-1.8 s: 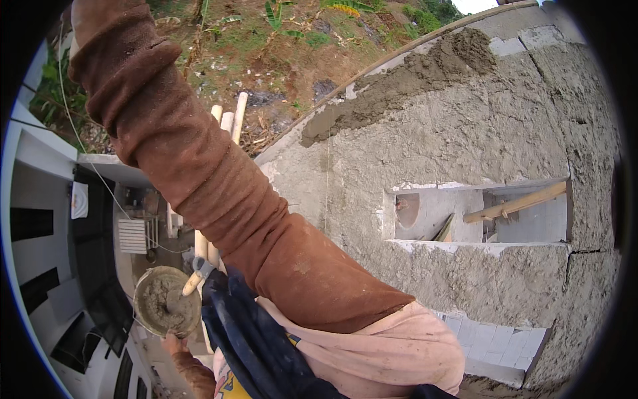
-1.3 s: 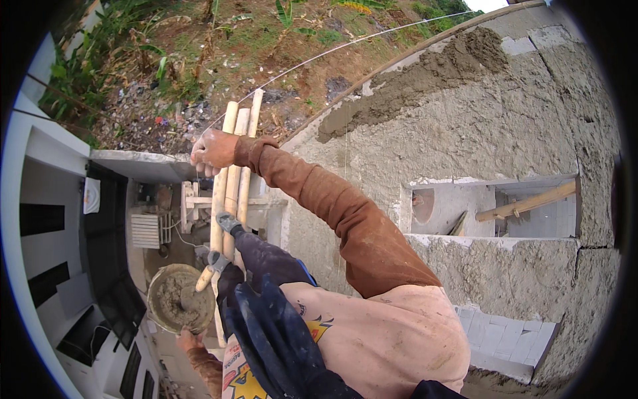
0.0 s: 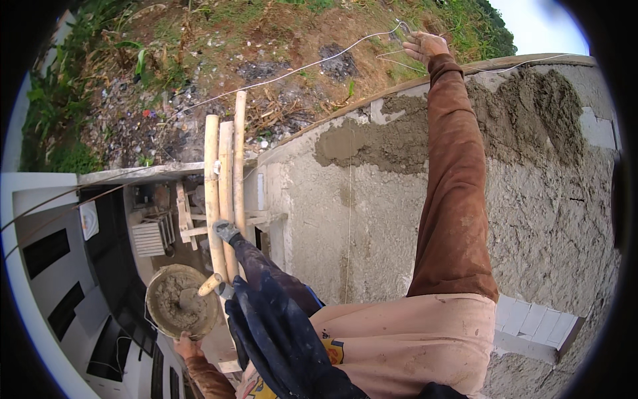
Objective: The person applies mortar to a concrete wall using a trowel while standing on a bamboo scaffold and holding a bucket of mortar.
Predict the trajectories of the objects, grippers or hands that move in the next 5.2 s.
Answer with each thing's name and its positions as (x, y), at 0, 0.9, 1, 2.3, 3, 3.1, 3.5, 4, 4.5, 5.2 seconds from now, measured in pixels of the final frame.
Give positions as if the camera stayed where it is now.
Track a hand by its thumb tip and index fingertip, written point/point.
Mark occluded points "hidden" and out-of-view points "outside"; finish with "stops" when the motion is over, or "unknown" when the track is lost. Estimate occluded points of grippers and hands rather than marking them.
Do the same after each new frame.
bucket of mortar: (180, 301) (182, 310) (183, 310) (189, 302) (184, 288) (184, 289) (184, 284) (185, 277) stops
wooden-handled trowel: (197, 294) (198, 298) (199, 299) (206, 290) (202, 281) (202, 281) (201, 275) (201, 271) stops
thin white string line: (349, 48) (360, 116) (369, 105) (280, 34) (252, 102) (243, 100) (235, 74) (257, 102) (253, 74) (239, 92)
left hand: (186, 329)/(177, 320) (189, 338)/(184, 334) (188, 338)/(184, 334) (201, 330)/(195, 329) (188, 311)/(182, 309) (191, 311)/(184, 310) (194, 303)/(186, 304) (190, 298)/(187, 297) (187, 289)/(183, 288) (190, 291)/(184, 290)
right hand: (419, 33)/(414, 34) (337, 112)/(337, 111) (333, 114)/(333, 114) (277, 21)/(276, 20) (229, 112)/(228, 114) (221, 107)/(219, 109) (220, 78)/(216, 79) (245, 115)/(246, 109) (240, 84)/(238, 80) (221, 92)/(218, 92)

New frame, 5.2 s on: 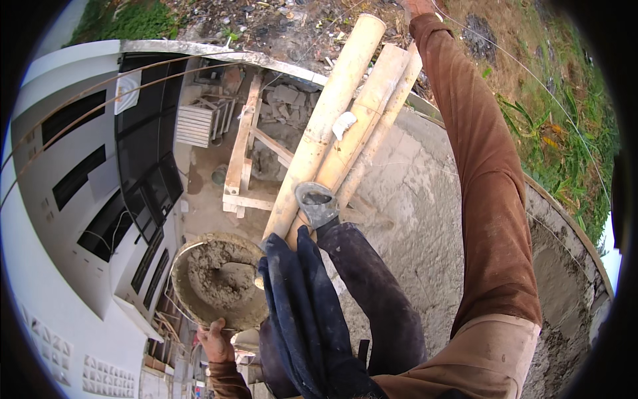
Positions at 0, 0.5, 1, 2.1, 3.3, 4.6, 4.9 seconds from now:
bucket of mortar: (219, 281) (216, 273) (214, 282) (210, 339) outside outside outside
wooden-handled trowel: (250, 280) (234, 268) (239, 282) outside outside outside outside
thin white string line: (441, 14) (464, 81) (476, 188) (476, 188) hidden hidden hidden
left hand: (221, 323)/(212, 311) (220, 315)/(210, 303) (217, 326)/(208, 314) (209, 378)/(196, 359) outside outside outside
right hand: outside (425, 63)/(427, 64) (386, 186)/(382, 179) (324, 397)/(320, 383) outside outside outside

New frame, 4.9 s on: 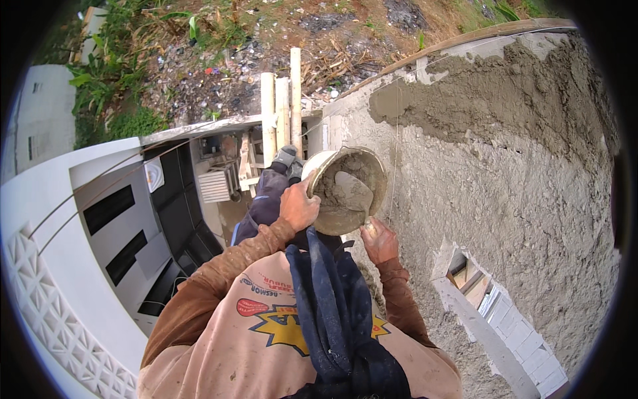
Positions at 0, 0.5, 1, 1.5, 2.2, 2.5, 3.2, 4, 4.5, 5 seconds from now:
bucket of mortar: (346, 189) (358, 199) (353, 211) (330, 156) (243, 108) (265, 132) (298, 134) (307, 150) (338, 132) (281, 77)
wooden-handled trowel: (363, 207) (369, 218) (356, 227) (348, 189) (449, 148) (332, 169) (318, 168) (319, 163) (362, 169) (299, 157)
left hand: (315, 198)/(314, 170) (326, 203)/(330, 175) (323, 211)/(324, 197) (294, 168)/(298, 154) (219, 135)/(219, 127) (234, 154)/(234, 136) (264, 151)/(267, 137) (273, 163)/(272, 138) (304, 134)/(305, 118) (256, 86)/(255, 77)
right hand: (363, 229)/(372, 218) (365, 238)/(372, 232) (351, 244)/(356, 239) (348, 213)/(354, 202) (437, 168)/(438, 169) (343, 192)/(351, 176) (343, 199)/(342, 180) (320, 178)/(329, 171) (360, 191)/(366, 185) (313, 174)/(308, 173)

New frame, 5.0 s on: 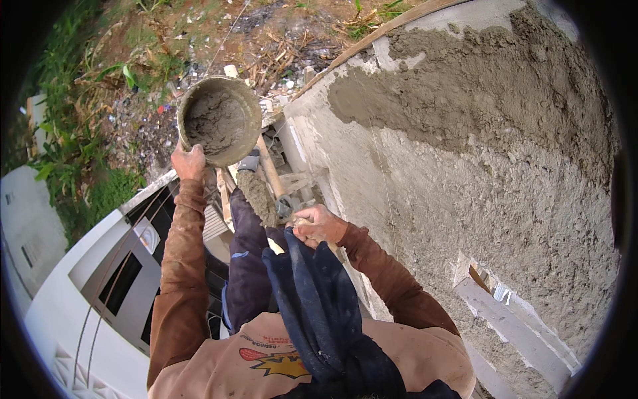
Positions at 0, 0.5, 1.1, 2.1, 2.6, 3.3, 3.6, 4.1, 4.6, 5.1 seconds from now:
bucket of mortar: (219, 121) (219, 145) (257, 160) (261, 177) (282, 185) (286, 110) (255, 120) (283, 159) (237, 103) (230, 125)
wooden-handled trowel: (274, 214) (347, 150) (426, 133) (435, 157) (286, 205) (390, 214) (435, 200) (286, 174) (294, 213) (370, 127)
left hand: (196, 145)/(191, 133) (197, 173)/(194, 164) (224, 185)/(221, 168) (229, 205)/(223, 182) (246, 214)/(233, 181) (251, 136)/(247, 123) (219, 149)/(216, 136) (248, 192)/(233, 158) (209, 139)/(208, 127) (205, 161)/(201, 146)
right hand: (296, 230)/(290, 227) (336, 167)/(338, 164) (414, 152)/(425, 146) (427, 191)/(430, 173) (294, 232)/(297, 220) (421, 228)/(395, 214) (441, 233)/(439, 212) (291, 199)/(295, 183) (327, 228)/(316, 217) (360, 149)/(354, 145)

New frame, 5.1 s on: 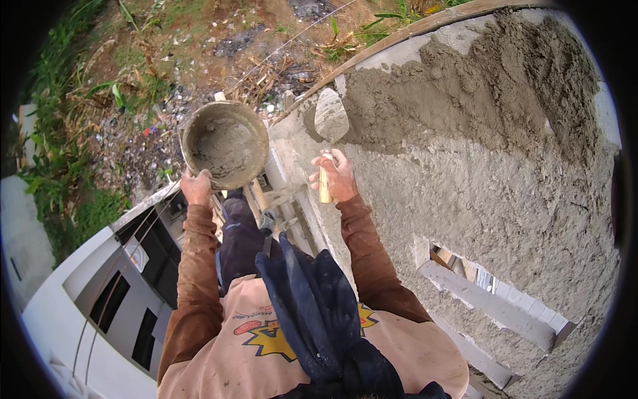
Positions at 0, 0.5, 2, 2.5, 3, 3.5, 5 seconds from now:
bucket of mortar: (225, 145) (247, 155) (307, 169) (222, 129) (226, 148) (277, 184) (236, 173)
wooden-handled trowel: (329, 142) (424, 160) (347, 210) (274, 169) (323, 127) (322, 195) (378, 177)
left hand: (206, 172)/(203, 161) (222, 184)/(219, 171) (275, 181)/(274, 165) (204, 150)/(198, 141) (204, 173)/(201, 163) (248, 201)/(243, 181) (216, 203)/(214, 192)
right hand: (322, 158)/(319, 156) (408, 180)/(411, 169) (350, 233)/(353, 225) (294, 177)/(282, 176) (311, 142)/(315, 143) (329, 217)/(334, 208) (382, 195)/(373, 192)

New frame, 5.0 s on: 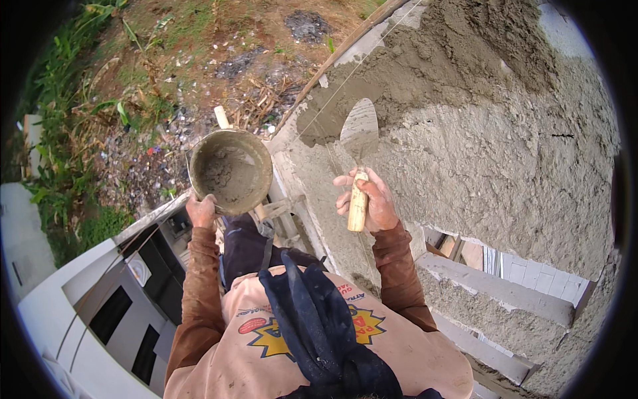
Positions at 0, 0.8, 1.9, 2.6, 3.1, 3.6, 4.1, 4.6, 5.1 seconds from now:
bucket of mortar: (230, 171) (265, 189) (286, 203) (317, 184) (273, 126) (260, 142) (265, 153) (273, 179) (301, 197)
wooden-handled trowel: (359, 157) (413, 127) (356, 200) (336, 210) (329, 190) (353, 148) (373, 122) (341, 194) (290, 214)
left hand: (211, 198)/(209, 188) (238, 212)/(237, 198) (261, 221)/(255, 198) (283, 193)/(284, 174) (238, 144)/(238, 137) (235, 162)/(233, 150) (238, 172)/(235, 161) (241, 197)/(238, 175) (269, 219)/(264, 186)
right hand: (364, 174)/(356, 173) (390, 148)/(399, 139) (370, 226)/(371, 212) (341, 236)/(345, 221) (354, 203)/(333, 182) (358, 161)/(356, 158) (375, 140)/(386, 130) (359, 216)/(362, 198) (295, 231)/(298, 222)

